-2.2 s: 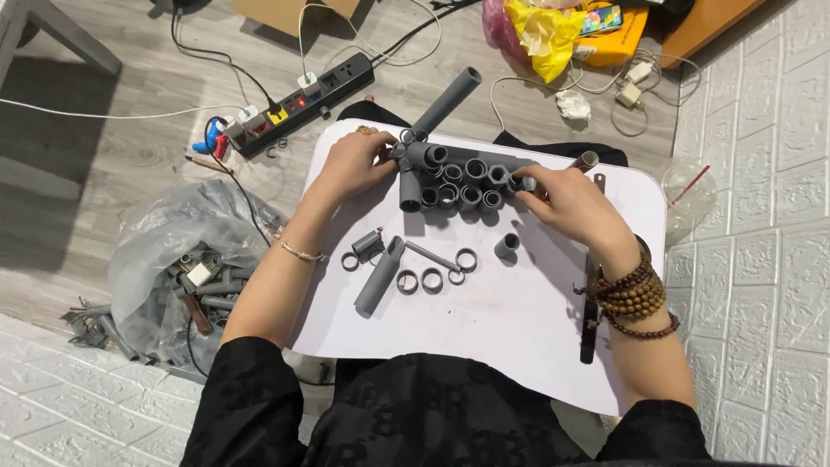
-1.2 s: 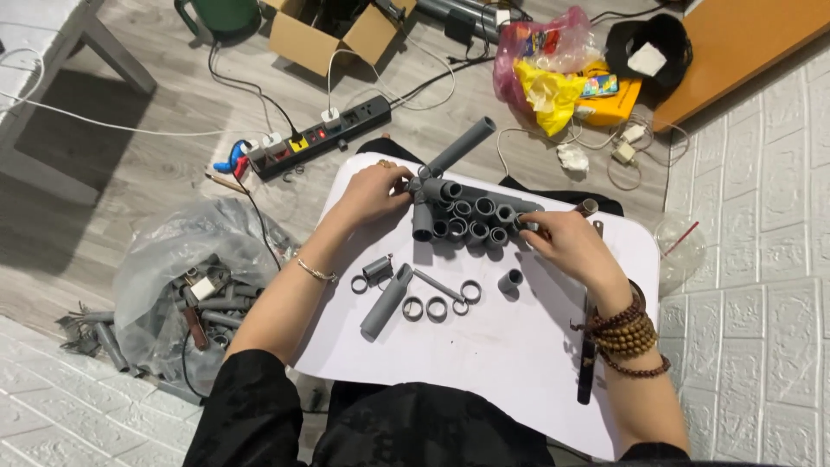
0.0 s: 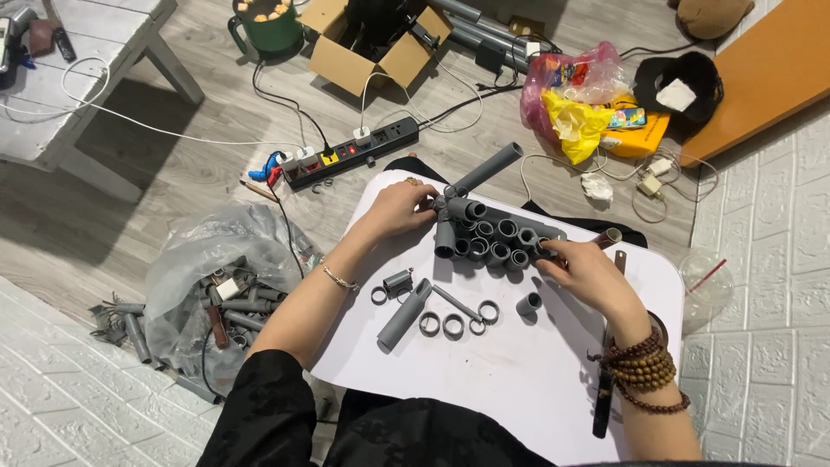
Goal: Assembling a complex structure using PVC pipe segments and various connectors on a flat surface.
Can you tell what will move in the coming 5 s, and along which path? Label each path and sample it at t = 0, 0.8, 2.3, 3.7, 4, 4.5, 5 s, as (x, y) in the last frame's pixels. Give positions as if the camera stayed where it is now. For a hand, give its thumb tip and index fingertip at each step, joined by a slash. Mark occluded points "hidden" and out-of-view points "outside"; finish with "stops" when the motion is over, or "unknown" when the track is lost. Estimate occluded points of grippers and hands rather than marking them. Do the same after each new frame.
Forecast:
short gray PVC pipe segment: (529, 305) (529, 305) (529, 305) (533, 279) (530, 267) (530, 273) (536, 269)
left hand: (430, 215)/(435, 198) (430, 214)/(435, 197) (428, 210)/(432, 196) (430, 210)/(432, 197) (430, 211)/(433, 197) (428, 213)/(432, 199) (422, 221)/(422, 213)
right hand: (546, 265)/(542, 247) (546, 257)/(544, 244) (546, 256)/(542, 242) (525, 295)/(535, 270) (523, 282)/(537, 261) (522, 285)/(535, 272) (533, 284)/(544, 268)

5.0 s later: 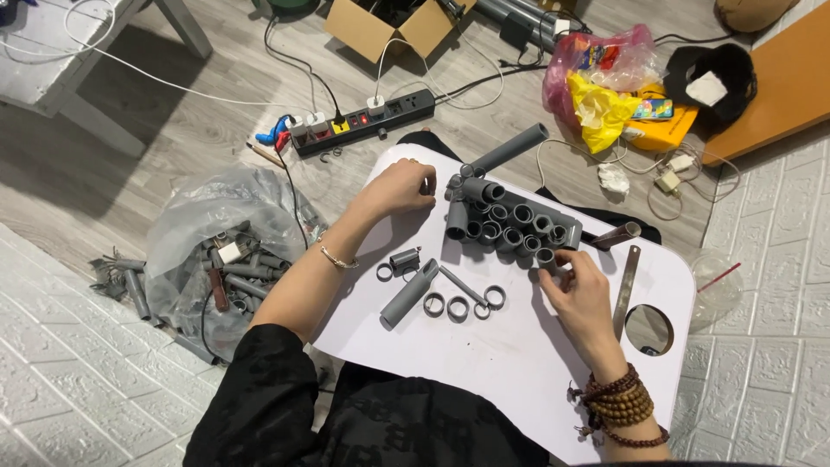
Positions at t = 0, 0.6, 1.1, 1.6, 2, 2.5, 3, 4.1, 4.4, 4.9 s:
short gray PVC pipe segment: (545, 258) (542, 270) (540, 271) (535, 272) (534, 271) (535, 271) (533, 269) (556, 259) (557, 258) (552, 263)
left hand: (430, 201)/(431, 192) (419, 234)/(428, 225) (419, 227)/(419, 215) (421, 226)/(412, 208) (425, 232)/(419, 217) (423, 232)/(424, 222) (431, 238)/(423, 224) stops
right hand: (540, 272)/(553, 258) (541, 284)/(549, 264) (534, 285)/(542, 260) (525, 286)/(534, 263) (521, 281)/(532, 263) (522, 281)/(534, 261) (529, 282)/(542, 264) (540, 263)/(562, 280) (541, 261)/(561, 276) (538, 264)/(559, 285)

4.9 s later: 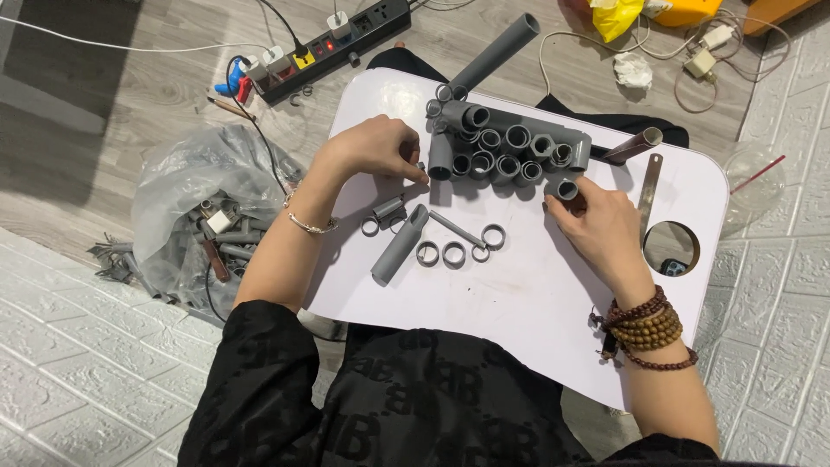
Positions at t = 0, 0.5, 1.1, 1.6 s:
right hand: (544, 194)/(570, 216) (543, 209)/(571, 223) stops

